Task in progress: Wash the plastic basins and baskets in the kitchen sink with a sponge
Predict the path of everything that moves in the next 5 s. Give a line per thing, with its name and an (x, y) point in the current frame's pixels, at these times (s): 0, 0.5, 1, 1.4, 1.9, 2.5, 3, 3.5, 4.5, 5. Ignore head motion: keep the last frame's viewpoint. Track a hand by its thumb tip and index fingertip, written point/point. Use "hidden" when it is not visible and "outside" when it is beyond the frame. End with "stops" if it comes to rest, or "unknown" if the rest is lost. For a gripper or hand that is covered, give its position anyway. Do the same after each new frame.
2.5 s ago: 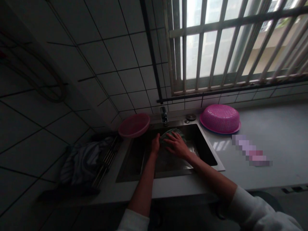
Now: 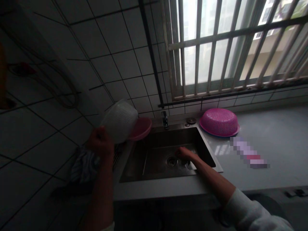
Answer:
translucent white plastic basin: (119, 122) (134, 127) stops
green scouring sponge: (179, 156) (180, 157) (179, 153) (182, 145) (199, 133) (222, 116) (219, 127) (200, 142) hidden hidden
magenta perforated plastic basket: (219, 122) (219, 122) (219, 122) (219, 122) (219, 122) (232, 111) (215, 91) (184, 140) (170, 144) (169, 144)
left hand: (104, 129)/(108, 134) (144, 132)/(143, 134) (147, 135)/(145, 130) (160, 143)/(161, 140) (161, 146)/(162, 146) (161, 145)/(162, 145) (161, 145)/(161, 141) (161, 145)/(161, 140) (161, 122)/(160, 114) (166, 114)/(169, 113)
right hand: (181, 157)/(176, 157) (181, 156)/(177, 157) (178, 149)/(179, 152) (180, 143)/(181, 143) (203, 129)/(205, 127) (222, 112)/(226, 112) (221, 118)/(226, 120) (197, 141)/(199, 141) (183, 139)/(183, 139) (182, 139)/(183, 139)

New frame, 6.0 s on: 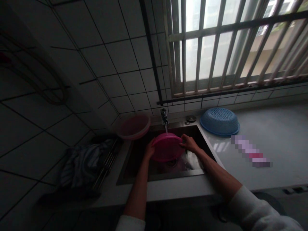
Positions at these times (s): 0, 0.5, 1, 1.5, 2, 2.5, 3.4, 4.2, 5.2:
left hand: (158, 144)/(157, 137) (158, 146)/(159, 137) (159, 146)/(160, 137) (158, 146)/(159, 136) (159, 146)/(159, 137) (159, 145)/(158, 136) (157, 144)/(157, 136) (161, 139)/(157, 133) (165, 142)/(160, 131)

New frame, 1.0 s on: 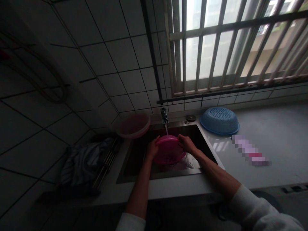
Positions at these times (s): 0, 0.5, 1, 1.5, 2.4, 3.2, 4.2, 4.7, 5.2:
green scouring sponge: hidden hidden hidden hidden hidden hidden hidden (186, 137) (186, 153)
magenta perforated plastic basket: (168, 150) (169, 151) (169, 150) (170, 150) (169, 146) (173, 150) (172, 148) (175, 149) (173, 151)
left hand: (159, 145)/(160, 136) (158, 145)/(159, 136) (159, 145)/(159, 136) (159, 144)/(158, 135) (157, 143)/(157, 135) (161, 138)/(157, 132) (166, 141)/(160, 130) (165, 146)/(166, 141) (164, 147)/(166, 143)
right hand: (179, 142)/(178, 141) (178, 143)/(178, 141) (180, 143)/(179, 142) (180, 142)/(179, 141) (183, 142)/(183, 141) (184, 140)/(183, 140) (183, 139)/(183, 139) (184, 132)/(184, 136) (179, 152)/(183, 151)

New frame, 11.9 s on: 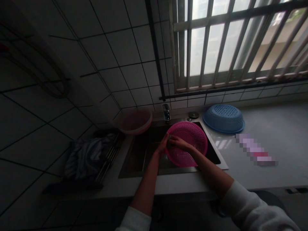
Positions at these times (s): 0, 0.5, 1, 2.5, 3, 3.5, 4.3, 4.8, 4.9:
green scouring sponge: (170, 141) (176, 132) (174, 134) (168, 146) (168, 146) (168, 143) (171, 138) (171, 137) (176, 133)
right hand: (169, 142)/(170, 141) (174, 132)/(174, 133) (173, 133)/(173, 133) (167, 143)/(167, 141) (167, 146)/(166, 145) (168, 145)/(168, 144) (172, 138)/(172, 138) (171, 137)/(170, 136) (176, 131)/(176, 132)

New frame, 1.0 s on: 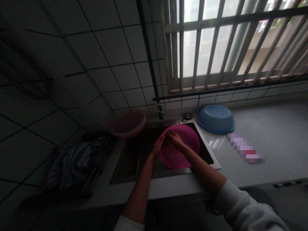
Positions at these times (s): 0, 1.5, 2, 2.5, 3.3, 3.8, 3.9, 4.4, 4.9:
green scouring sponge: (168, 136) (162, 149) (162, 149) (162, 146) (165, 140) (165, 139) (170, 135) (166, 143) (162, 151)
right hand: (167, 135)/(167, 135) (161, 146)/(161, 144) (161, 148)/(161, 147) (162, 147)/(162, 147) (166, 140)/(166, 140) (165, 139)/(164, 139) (170, 133)/(170, 134) unknown

